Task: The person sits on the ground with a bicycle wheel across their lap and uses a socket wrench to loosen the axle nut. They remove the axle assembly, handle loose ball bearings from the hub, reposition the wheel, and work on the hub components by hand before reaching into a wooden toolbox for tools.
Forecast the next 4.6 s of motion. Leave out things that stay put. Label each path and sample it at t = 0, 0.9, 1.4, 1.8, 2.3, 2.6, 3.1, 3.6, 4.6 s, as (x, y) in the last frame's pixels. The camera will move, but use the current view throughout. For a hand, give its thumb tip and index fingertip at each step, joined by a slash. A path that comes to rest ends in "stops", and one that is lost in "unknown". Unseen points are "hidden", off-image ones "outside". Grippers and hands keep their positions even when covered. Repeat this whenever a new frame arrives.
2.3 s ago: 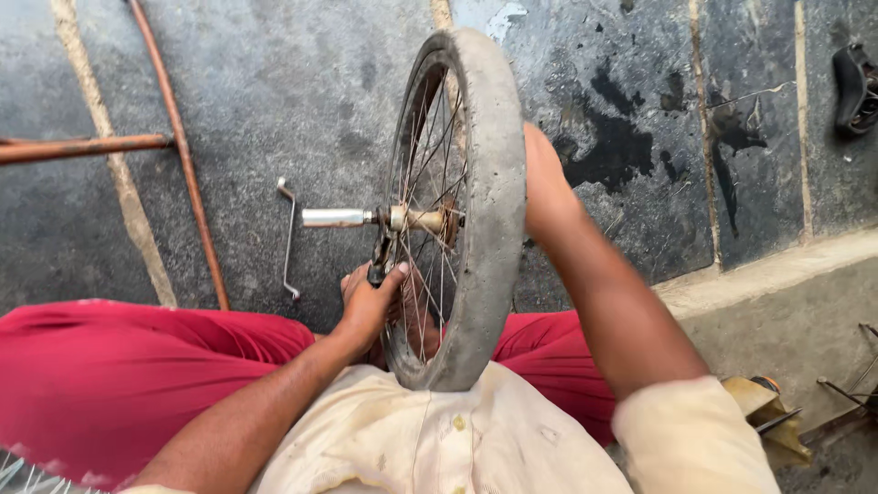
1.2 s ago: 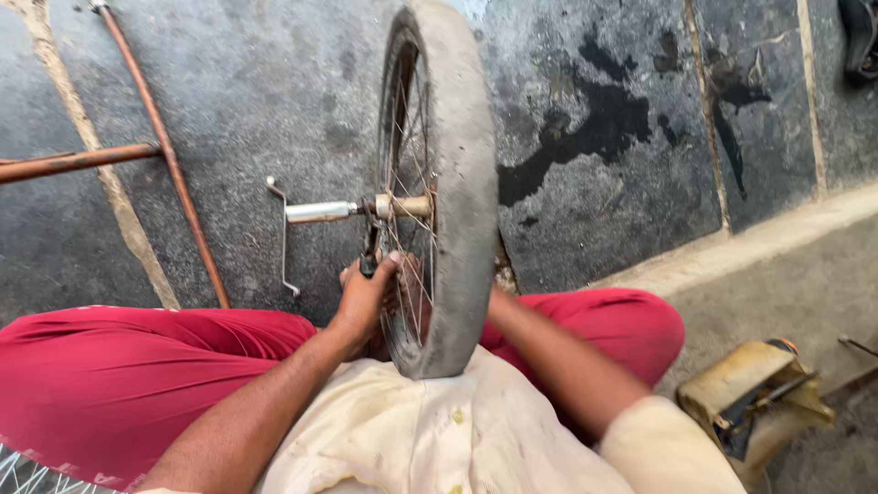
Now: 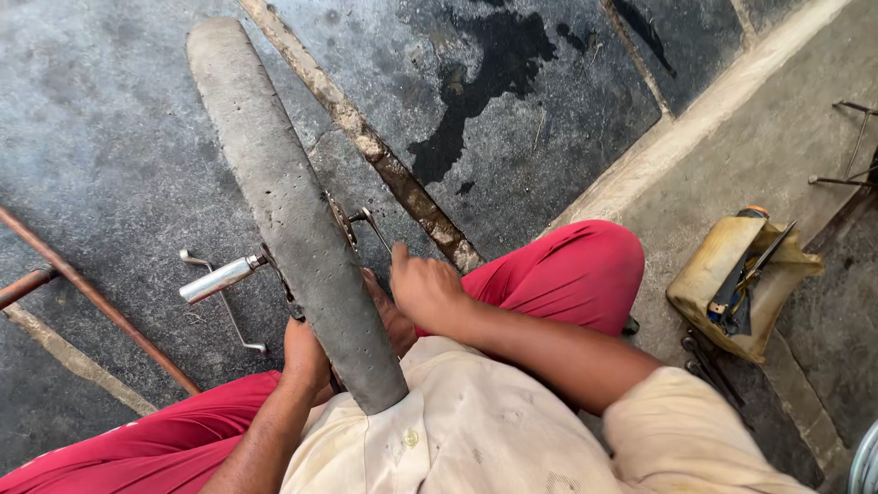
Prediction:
bicycle wheel with grey tyre: (302, 226) (292, 230) (298, 226) (292, 226) (344, 218) (344, 189) (356, 181) (350, 189) (361, 194)
dark locking pliers: (288, 295) (288, 295) (289, 296) (297, 283) (308, 268) (312, 261) (319, 251) stops
axle with silver peg: (219, 279) (217, 276) (220, 273) (217, 275) (245, 259) (255, 244) (265, 232) (257, 239) (264, 237)
small steel spanner: (377, 232) (368, 199) (371, 222) (374, 217) hidden hidden hidden hidden hidden
left hand: (321, 301)/(330, 290) (318, 302)/(332, 292) (318, 300)/(333, 294) (316, 300)/(333, 293) (324, 275)/(332, 298) (340, 251)/(349, 281) (343, 249)/(351, 281) (339, 254)/(348, 283) (342, 260)/(345, 289)
right hand: (397, 270)/(406, 264) (373, 212)/(378, 207) (386, 232)/(395, 232) (392, 236)/(402, 237) (362, 237)/(359, 226) (330, 127)/(318, 108) (367, 222)/(365, 212) (356, 172)/(354, 152) (394, 245)/(393, 235)

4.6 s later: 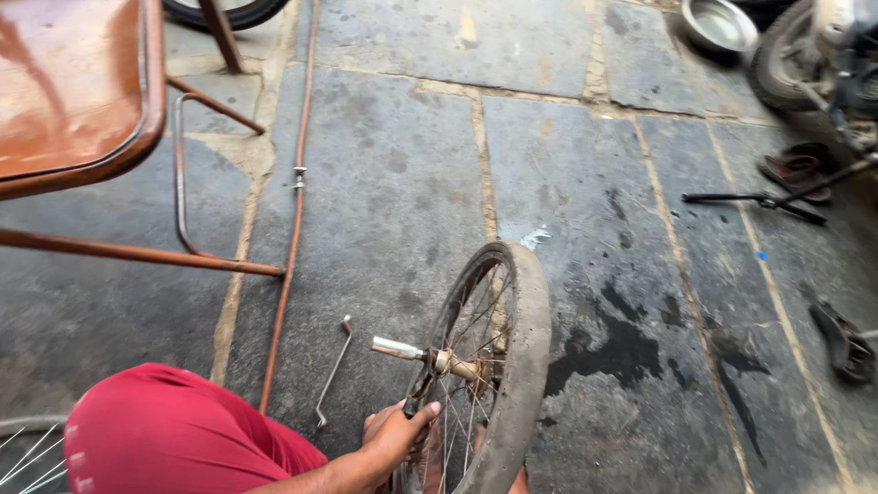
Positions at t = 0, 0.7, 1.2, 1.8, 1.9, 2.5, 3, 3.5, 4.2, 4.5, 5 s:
bicycle wheel with grey tyre: (480, 370) (459, 374) (457, 369) (468, 363) (466, 362) (462, 365) (461, 375) (428, 352) (411, 343) stops
dark locking pliers: (418, 390) (403, 391) (402, 390) (408, 388) (405, 388) (405, 389) (404, 392) (385, 384) hidden hidden hidden
axle with silver peg: (398, 349) (379, 348) (378, 346) (384, 346) (381, 347) (381, 346) (381, 347) (354, 346) stops
small steel spanner: hidden hidden hidden hidden hidden hidden hidden (523, 394) (502, 468) stops
left hand: (433, 406)/(414, 430) (423, 408)/(408, 430) (423, 403)/(403, 428) (434, 397)/(418, 425) (432, 399)/(415, 429) (429, 399)/(408, 425) (423, 404)/(407, 431) (391, 413)/(395, 432) (383, 417)/(394, 423) stops
right hand: (476, 426)/(475, 419) (484, 429)/(487, 416) (504, 330)/(502, 303) (485, 336)/(483, 323) (498, 324)/(500, 300) (486, 324)/(485, 313) (458, 416)/(458, 401) (543, 423)/(545, 428) (476, 365)/(472, 383) (487, 379)/(488, 371) (496, 363)/(495, 359)

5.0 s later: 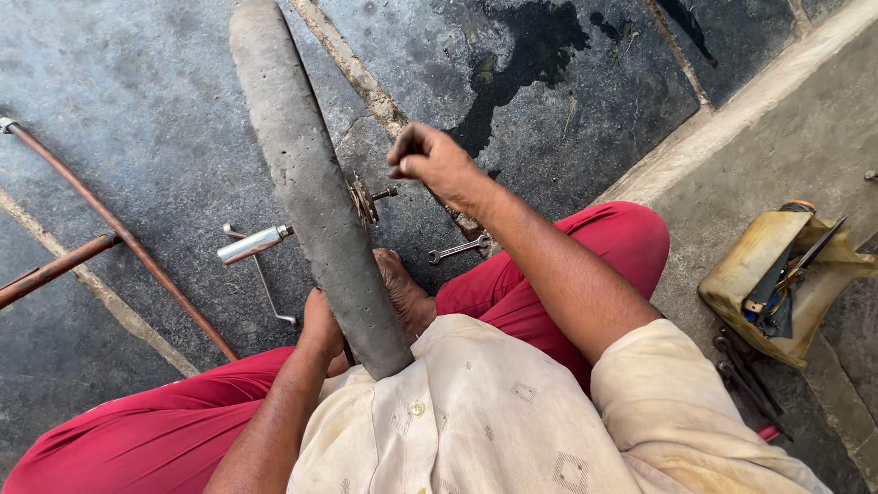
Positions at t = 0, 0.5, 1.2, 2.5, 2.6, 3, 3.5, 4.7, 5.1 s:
bicycle wheel with grey tyre: (318, 196) (317, 195) (297, 193) (300, 189) (301, 190) (305, 188) (325, 196) (337, 127) (316, 144)
dark locking pliers: hidden hidden hidden hidden hidden hidden (309, 253) (310, 156) (283, 157)
axle with silver peg: (252, 244) (250, 244) (224, 248) (235, 241) (236, 240) (237, 236) (250, 225) (311, 112) (293, 122)
left hand: (343, 278)/(357, 275) (341, 281)/(356, 278) (331, 271)/(342, 260) (330, 274)/(346, 262) (330, 273)/(346, 263) (331, 268)/(348, 262) (326, 252)/(339, 248) (345, 176)/(312, 187) (301, 183)/(287, 191)
right hand: (394, 162)/(392, 158) (395, 175)/(394, 181) (385, 178)/(385, 177) (387, 180)/(388, 186) (385, 188)/(384, 184) (383, 188)/(382, 189) (381, 172)/(383, 179) (456, 111)/(459, 116) (415, 128)/(420, 138)

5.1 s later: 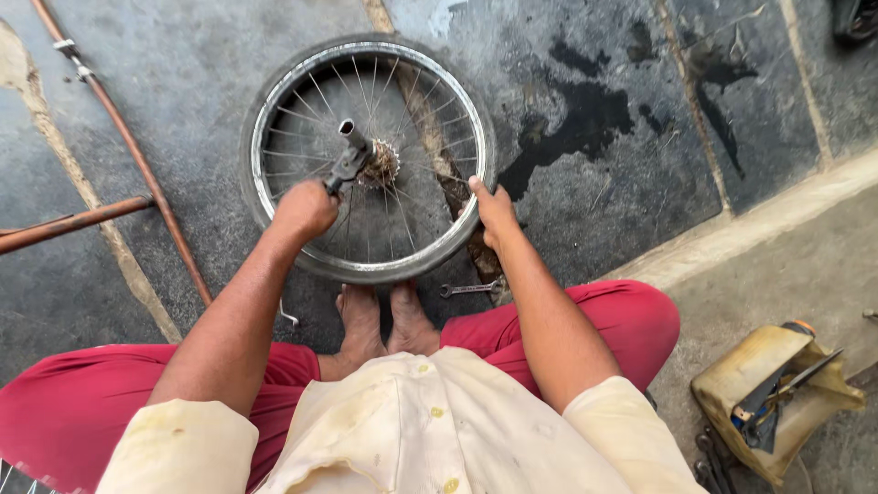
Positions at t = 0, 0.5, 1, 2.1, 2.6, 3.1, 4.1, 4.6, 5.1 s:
bicycle wheel with grey tyre: (370, 161) (367, 159) (365, 160) (369, 144) (241, 154) (335, 175) (390, 121) (378, 155) (358, 130)
dark locking pliers: (344, 169) (322, 173) (196, 224) (191, 258) stops
axle with silver peg: (353, 134) (326, 143) (166, 168) (237, 225) stops
left hand: (347, 193)/(330, 196) (327, 201)/(318, 213) (223, 226)/(230, 237) (302, 121)/(313, 116) (272, 116)/(300, 92) (345, 138)/(376, 114) (302, 217)/(323, 216) (305, 249)/(311, 248) (299, 215)/(320, 248)
right hand: (467, 169)/(466, 177) (464, 173)/(475, 179) (464, 176)/(471, 180) (464, 167)/(482, 153) (313, 377)/(298, 327) (418, 231)/(438, 160) (440, 144)/(455, 136) (386, 160)/(408, 126) (380, 134)/(392, 127)

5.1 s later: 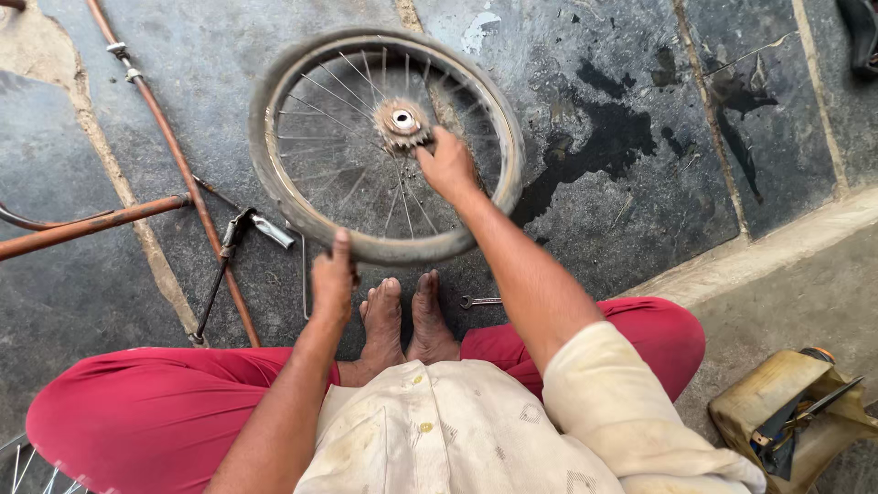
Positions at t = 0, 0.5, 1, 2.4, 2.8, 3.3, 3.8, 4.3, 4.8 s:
bicycle wheel with grey tyre: (391, 141) (351, 59) (366, 108) stops
loose steel ball bearings: hidden hidden hidden (374, 218) (371, 218) (376, 218) (348, 226) (317, 234) (284, 243)
left hand: (331, 221)/(349, 254) (266, 91)/(312, 128) (366, 206)/(377, 199) (380, 198)/(393, 194) (375, 197)/(390, 197) (363, 190)/(397, 195) (323, 219)/(330, 213) (255, 245)/(262, 237) (248, 229)/(296, 218)
right hand: (411, 146)/(423, 139) (442, 159)/(444, 151) (403, 180)/(386, 165) (406, 190)/(413, 171) (400, 183)/(401, 174) (397, 196)/(397, 191) (403, 222)/(405, 218) (307, 237)/(298, 228) (315, 238)/(320, 229)

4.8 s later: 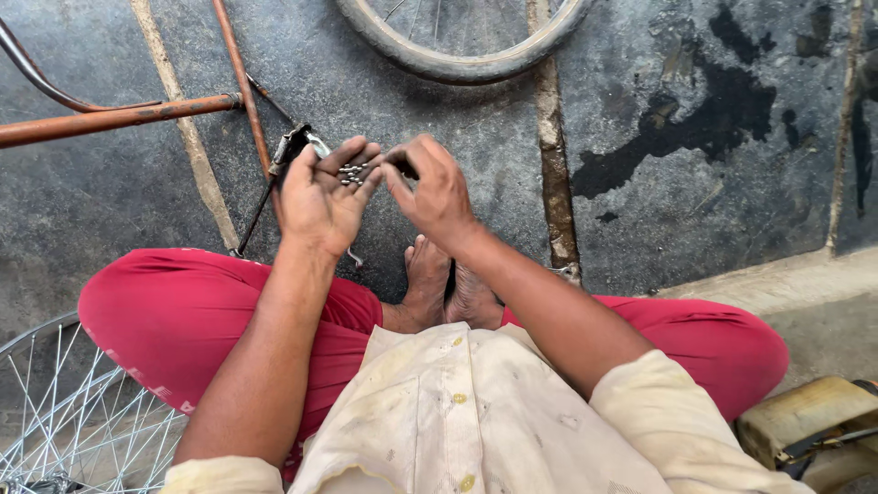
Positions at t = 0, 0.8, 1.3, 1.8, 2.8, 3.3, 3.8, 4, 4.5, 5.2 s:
bicycle wheel with grey tyre: (462, 25) (462, 25) (462, 25) (462, 25) (462, 25) (462, 25) (462, 25) (462, 25) outside outside
loose steel ball bearings: (353, 173) hidden hidden (675, 294) (683, 290) (683, 290) (683, 290) (683, 290) hidden hidden
left hand: (307, 147)/(360, 143) (586, 244)/(593, 210) (536, 257)/(527, 250) (580, 265)/(575, 256) (589, 250)/(589, 237) (535, 299)/(498, 299) (531, 321)/(509, 307) (521, 317)/(492, 310) (441, 41)/(419, 65) (362, 77)/(285, 50)
right hand: (382, 171)/(388, 161) (546, 192)/(524, 196) (683, 261)/(671, 256) (657, 286)/(649, 286) (669, 280)/(654, 274) (687, 241)/(691, 228) (579, 278)/(583, 260) (579, 269)/(584, 247) (565, 237)/(571, 219) (564, 233)/(575, 213)

